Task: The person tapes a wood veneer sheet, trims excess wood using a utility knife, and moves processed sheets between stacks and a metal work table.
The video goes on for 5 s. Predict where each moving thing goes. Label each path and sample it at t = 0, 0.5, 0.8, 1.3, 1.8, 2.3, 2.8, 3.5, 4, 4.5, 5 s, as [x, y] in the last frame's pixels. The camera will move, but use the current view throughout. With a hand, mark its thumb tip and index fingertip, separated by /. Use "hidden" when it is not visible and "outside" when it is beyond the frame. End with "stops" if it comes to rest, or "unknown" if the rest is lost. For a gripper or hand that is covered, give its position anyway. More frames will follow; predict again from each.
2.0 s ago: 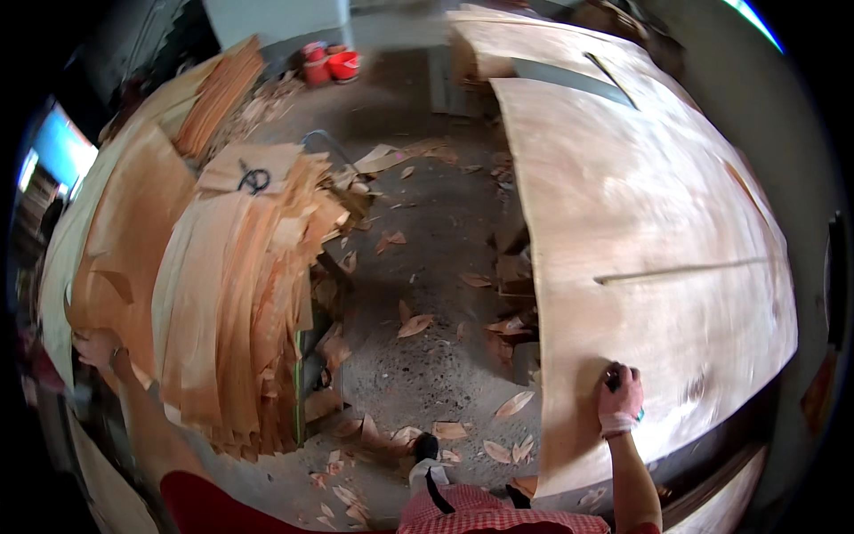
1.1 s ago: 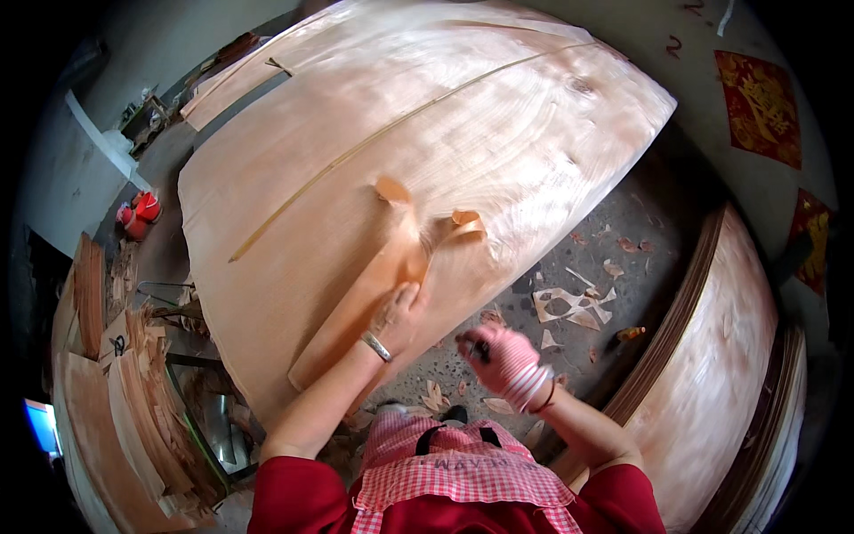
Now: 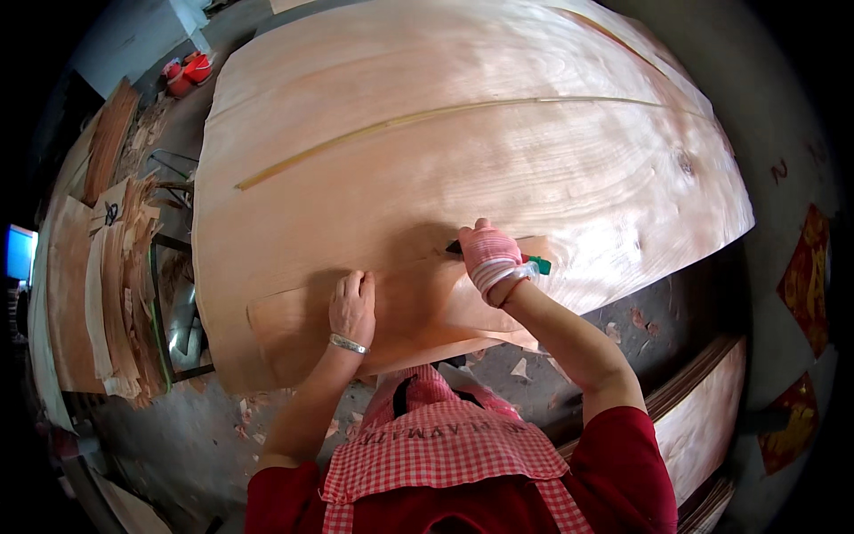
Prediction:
green utility knife: [496, 256] [447, 291] [451, 285] [410, 277] [465, 257] [446, 265] [464, 257] [496, 227] [760, 231] hidden [738, 323]
torn veneer strip: [398, 310] [400, 307] [400, 309] [400, 309] [396, 311] [393, 312] [401, 307] [414, 295] [577, 159] stops
left hand: [371, 290]/[366, 273] [391, 307]/[376, 279] [411, 323]/[405, 290] [393, 304]/[372, 278] [431, 306]/[425, 281] [432, 308]/[426, 284] [433, 304]/[424, 283] [415, 335]/[429, 314] [441, 311]/[454, 294] [554, 329]/[565, 316] [732, 347]/[744, 301]
right hand: [458, 251]/[468, 240] [447, 302]/[457, 295] [452, 297]/[463, 291] [414, 295]/[424, 286] [475, 260]/[475, 251] [448, 275]/[457, 264] [473, 261]/[475, 256] [492, 234]/[497, 224] [754, 212]/[750, 210] unknown

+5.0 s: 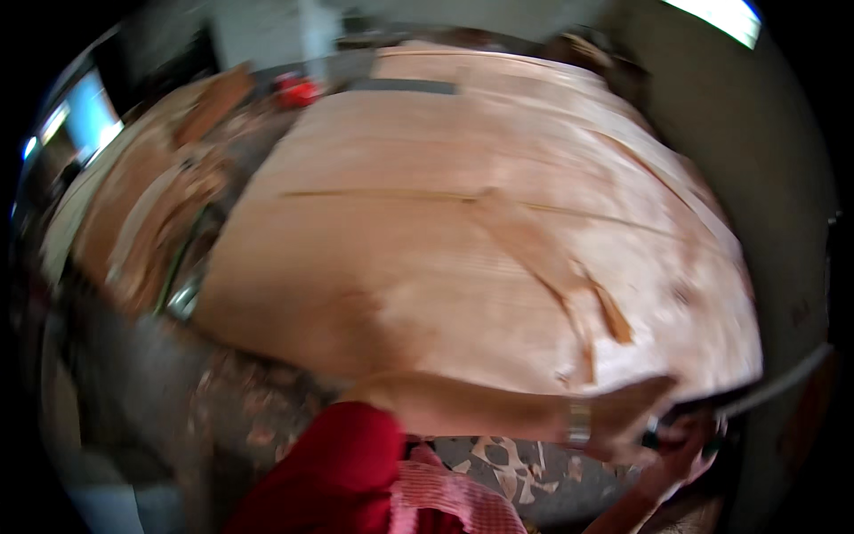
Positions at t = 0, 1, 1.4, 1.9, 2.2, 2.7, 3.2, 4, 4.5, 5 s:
green utility knife: [674, 438] [426, 385] [427, 384] [415, 330] [427, 354] [446, 331] [399, 313] [419, 336] [423, 331] [425, 349]
long white tape strip: [774, 384] [693, 302] stops
short white tape piece: hidden [380, 357] [386, 335] [393, 312] [401, 330] [394, 308] [372, 297] [391, 318] [373, 303] [373, 303]
left hand: [647, 454]/[674, 400] [396, 379]/[394, 376] [370, 340]/[380, 332] [383, 328]/[390, 318] [394, 339]/[403, 325] [384, 338]/[392, 322] [357, 347]/[367, 325] [378, 346]/[397, 329] [365, 339]/[372, 321] [366, 333]/[373, 327]
right hand: [721, 421]/[708, 424] [402, 399]/[413, 373] [408, 383]/[407, 386] [399, 330]/[402, 344] [414, 354]/[422, 361] [429, 329]/[430, 336] [386, 315]/[383, 319] [405, 339]/[407, 349] [408, 332]/[415, 346] [413, 349]/[428, 356]

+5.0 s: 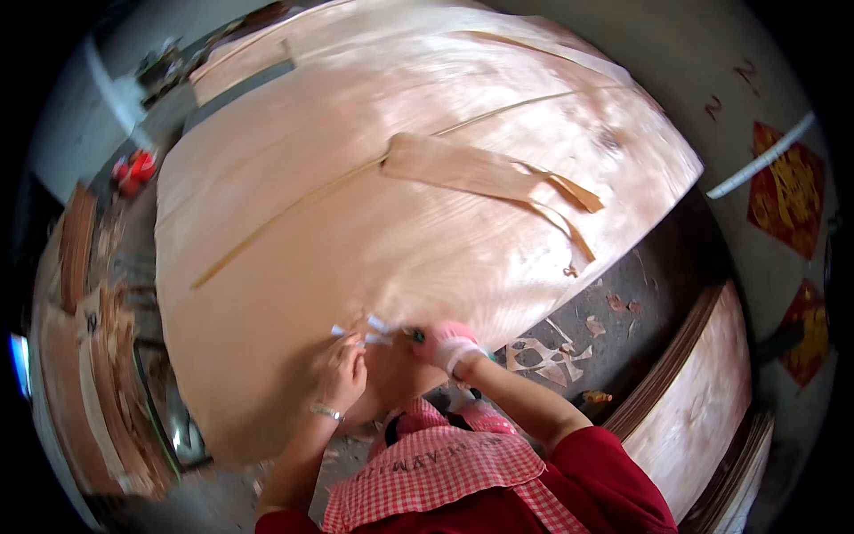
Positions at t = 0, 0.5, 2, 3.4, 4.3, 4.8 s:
green utility knife: [419, 335] [573, 374] [640, 137] [608, 150] [591, 143] [606, 127]
torn veneer strip: [487, 176] [494, 190] [595, 134] [582, 156] [576, 164] [579, 162]
left hand: [360, 364]/[362, 355] [477, 202]/[482, 185] [595, 147]/[594, 142] [601, 164]/[593, 152] stops
right hand: [410, 345]/[424, 338] [569, 373]/[569, 380] [633, 134]/[629, 133] [610, 157]/[602, 157] [598, 143]/[597, 142] [610, 131]/[604, 124]

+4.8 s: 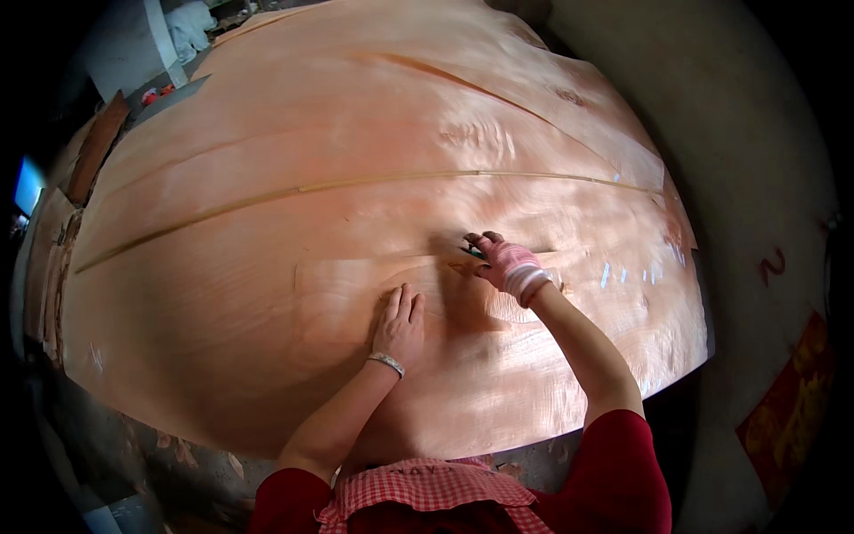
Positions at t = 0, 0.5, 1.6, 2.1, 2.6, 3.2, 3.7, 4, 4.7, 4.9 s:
green utility knife: [476, 252] [464, 350] hidden hidden hidden [357, 472] [440, 362] [431, 348] [459, 334] [455, 346]
torn veneer strip: [414, 294] [366, 290] [204, 207] stops
perforated white tape piece: hidden hidden hidden hidden hidden [328, 495] [401, 323] [399, 313] [403, 301] [398, 292]
right hand: [476, 264]/[477, 246] [466, 362]/[468, 344] unknown

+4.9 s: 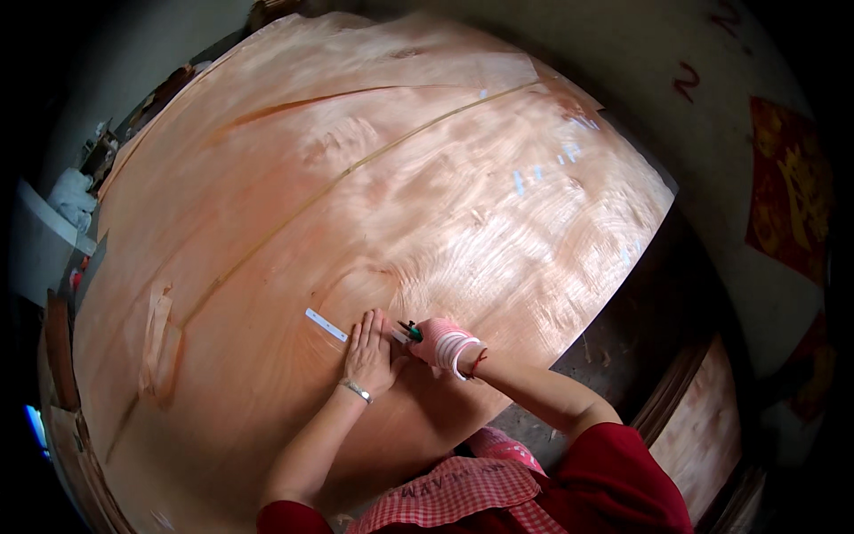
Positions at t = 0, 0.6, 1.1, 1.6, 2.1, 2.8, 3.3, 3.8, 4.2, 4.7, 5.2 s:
green utility knife: [414, 332] [421, 272] [444, 260] [361, 261] [355, 277] [547, 311] [615, 281] [639, 223] [628, 165] [623, 142] [592, 135]
long bamboo stick: [320, 194] [320, 194] [320, 194] [320, 194] [320, 194] [320, 194] [320, 194] [563, 224] [595, 231] stops
wide tapered veneer piece: [414, 77] [414, 77] [414, 77] [414, 77] [414, 77] [414, 77] [414, 77] [414, 77] [492, 160] [488, 155] [480, 153]
left hand: [403, 357]/[385, 318] [406, 314]/[399, 279] [408, 320]/[398, 281] [374, 327]/[354, 297] [362, 308]/[343, 280] [417, 310]/[398, 269] [439, 322]/[425, 287] [488, 244]/[488, 231] [577, 173]/[579, 157] [566, 136]/[562, 136] [569, 147]/[570, 142]
right hand: [415, 343]/[422, 345] [407, 281]/[420, 294] [446, 271]/[456, 270] [354, 277]/[364, 285] [365, 279]/[369, 278] [530, 316]/[532, 328] [602, 282]/[601, 293] [629, 220]/[627, 228] [621, 162]/[620, 170] [613, 138]/[612, 145] [585, 138]/[585, 143]

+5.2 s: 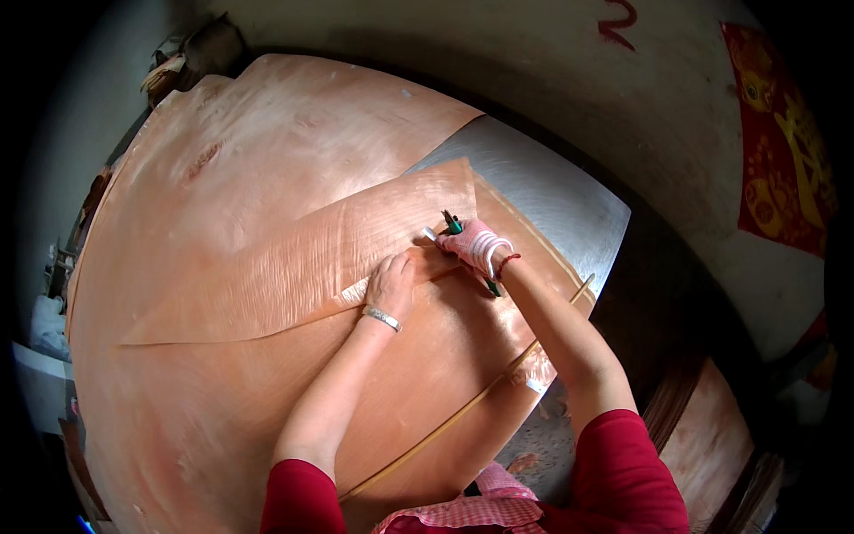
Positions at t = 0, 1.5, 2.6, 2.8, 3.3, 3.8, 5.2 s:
green utility knife: [455, 227] [427, 232] outside outside outside hidden outside
wide tapered veneer piece: [340, 254] [346, 242] [123, 403] stops
left hand: [410, 274]/[412, 262] [416, 276]/[416, 276] outside unknown
right hand: [439, 242]/[445, 247] [422, 242]/[430, 234] outside outside outside unknown

